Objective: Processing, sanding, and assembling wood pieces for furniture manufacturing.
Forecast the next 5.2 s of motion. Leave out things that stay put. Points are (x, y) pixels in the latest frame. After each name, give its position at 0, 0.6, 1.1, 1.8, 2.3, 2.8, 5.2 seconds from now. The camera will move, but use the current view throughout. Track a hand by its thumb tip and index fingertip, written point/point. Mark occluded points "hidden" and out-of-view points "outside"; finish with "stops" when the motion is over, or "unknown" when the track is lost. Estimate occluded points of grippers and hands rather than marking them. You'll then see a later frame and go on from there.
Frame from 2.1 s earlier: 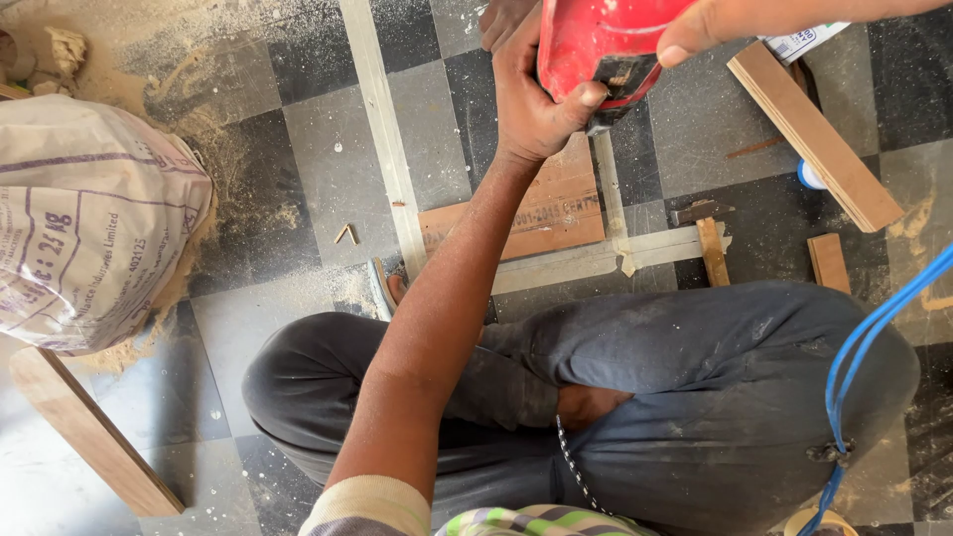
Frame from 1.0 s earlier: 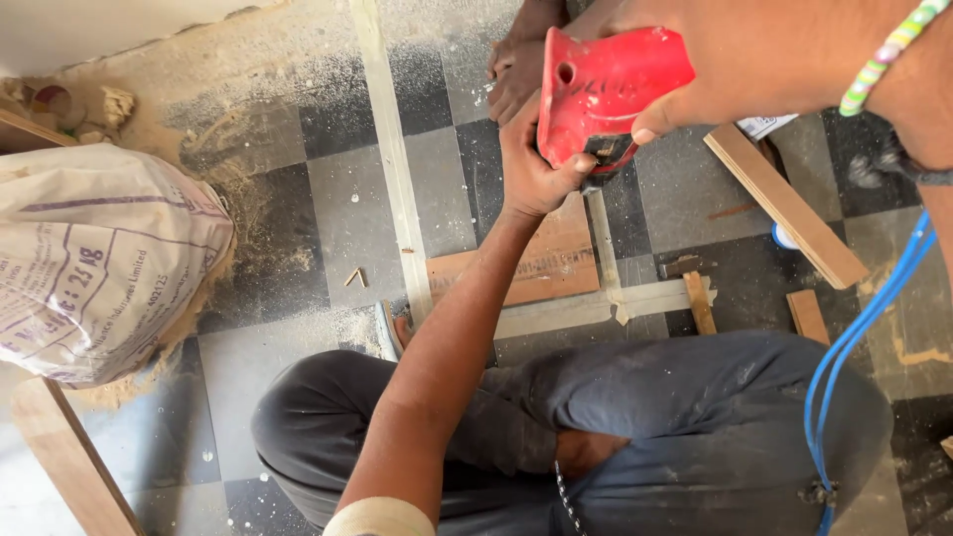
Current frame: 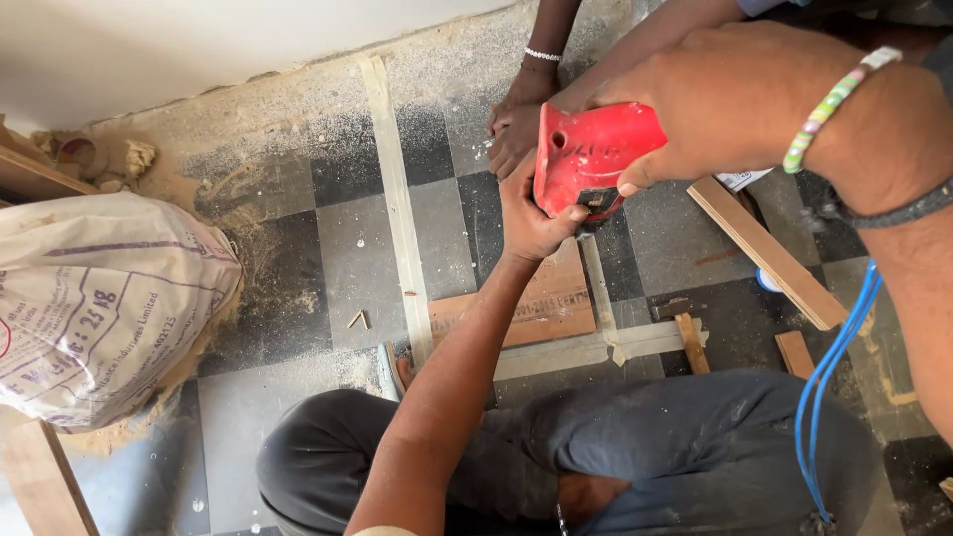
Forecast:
red electric drill: (593, 156) (595, 158) (608, 173) (598, 176) (598, 179) (623, 162) (849, 337)
left hand: (584, 210)/(568, 148) (584, 211)/(567, 150) (589, 218)/(572, 164) (586, 222)/(568, 166) (585, 221)/(567, 170) (594, 217)/(571, 148) (816, 400)/(811, 265)
right hand: (634, 188)/(613, 130) (629, 190)/(609, 130) (640, 203)/(627, 143) (622, 209)/(620, 154) (618, 209)/(582, 166) (656, 209)/(619, 111) outside

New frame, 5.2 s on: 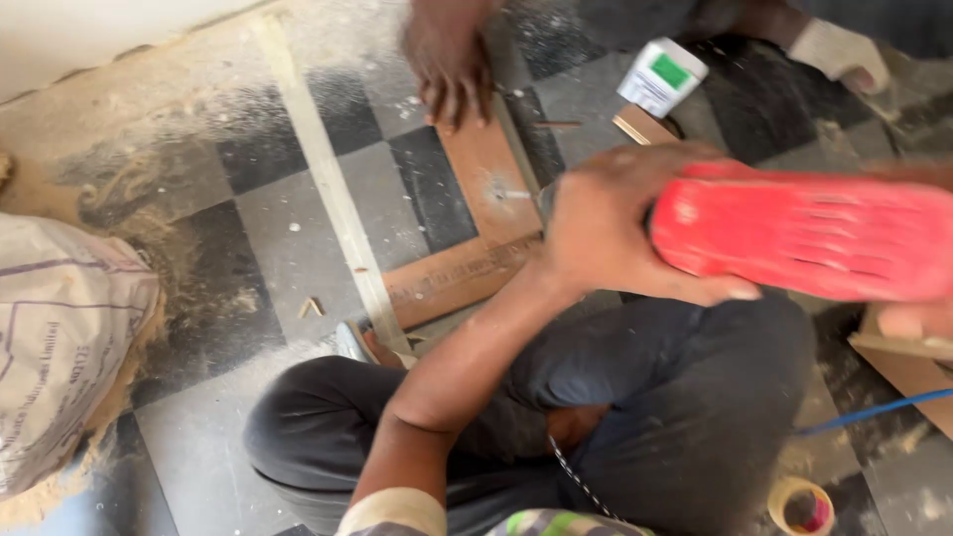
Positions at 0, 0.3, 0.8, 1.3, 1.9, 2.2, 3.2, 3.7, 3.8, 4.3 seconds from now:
red electric drill: (759, 231) (914, 333) (849, 349) (790, 373) (716, 264) stops
thin wooden dowel: (558, 124) (558, 124) (558, 124) (558, 124) (558, 124) (558, 124) (558, 124) (558, 124) (558, 124) (588, 103)
left hand: (742, 297)/(728, 163) (889, 391)/(892, 278) (808, 366)/(784, 312) (736, 284)/(718, 257) (448, 221)/(440, 225) (424, 202)/(421, 208) (449, 198)/(416, 172) (436, 195)/(419, 178) (417, 185)/(403, 175) (397, 177)/(394, 178)
right hand: (884, 359)/(866, 257) (903, 404)/(927, 339) (850, 354)/(877, 352) (818, 371)/(816, 373) (807, 338)/(820, 325) (725, 217)/(727, 213) (546, 216)/(543, 197) (484, 205)/(471, 187) (476, 220)/(460, 194) (513, 168)/(522, 111)

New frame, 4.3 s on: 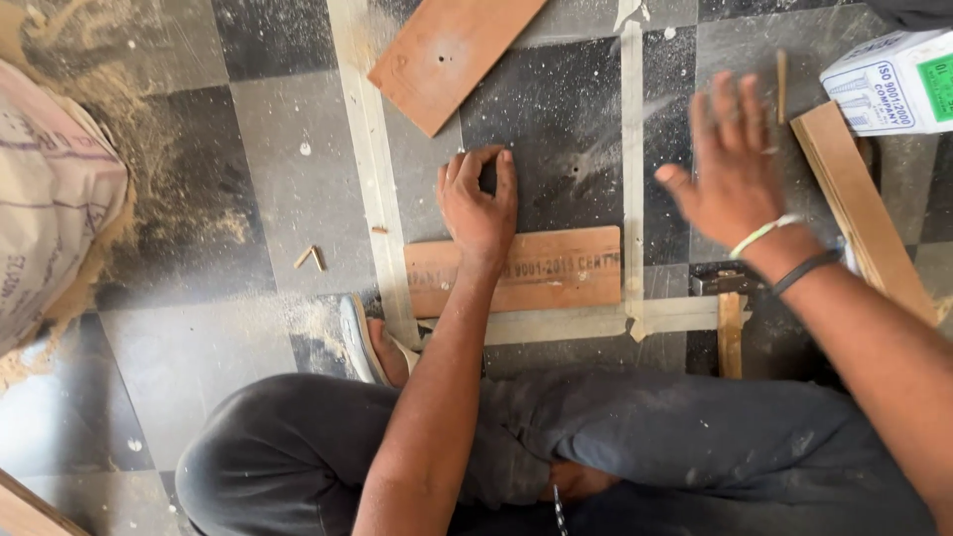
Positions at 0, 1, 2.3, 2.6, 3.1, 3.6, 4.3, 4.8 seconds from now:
narrow plywood strip: (864, 213) (864, 213) (864, 213) (842, 218) (927, 236) (946, 249) stops
thin wooden dowel: hidden hidden hidden (907, 142) (907, 142) (927, 157) outside (839, 173)
left hand: (503, 152)/(497, 151) (521, 179)/(520, 155) (499, 167)/(489, 174) (502, 168)/(493, 172) (499, 172)/(488, 173) (500, 179)/(490, 178) (504, 170)/(494, 162) (540, 171)/(526, 161)
right hand: (654, 169)/(697, 92) (663, 54)/outside (890, 206)/(898, 226) (910, 260)/(924, 255) outside (852, 150)/(876, 143) outside (813, 171)/(815, 169)

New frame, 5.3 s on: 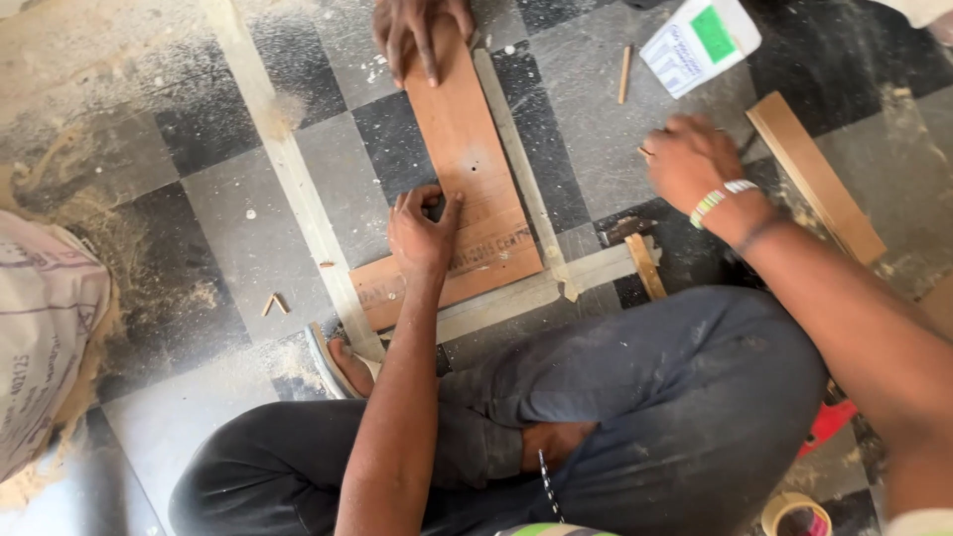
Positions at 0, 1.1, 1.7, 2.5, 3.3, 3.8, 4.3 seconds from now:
wooden-handled hammer: (645, 266) (645, 266) (645, 266) (645, 266) (605, 223) (530, 155) (521, 173)
thin wooden dowel: (645, 150) (477, 173) (471, 171) (463, 157) (450, 154) (458, 158) (454, 161)
left hand: (461, 198)/(439, 198) (457, 207)/(439, 210) (458, 201)/(436, 193) (465, 168)/(466, 163) (452, 166)/(449, 155) stops
right hand: (650, 164)/(656, 161) (484, 157)/(483, 152) (472, 166)/(473, 164) (594, 147)/(608, 115) (633, 249)/(619, 213) (585, 195)/(578, 154) (583, 204)/(573, 178)

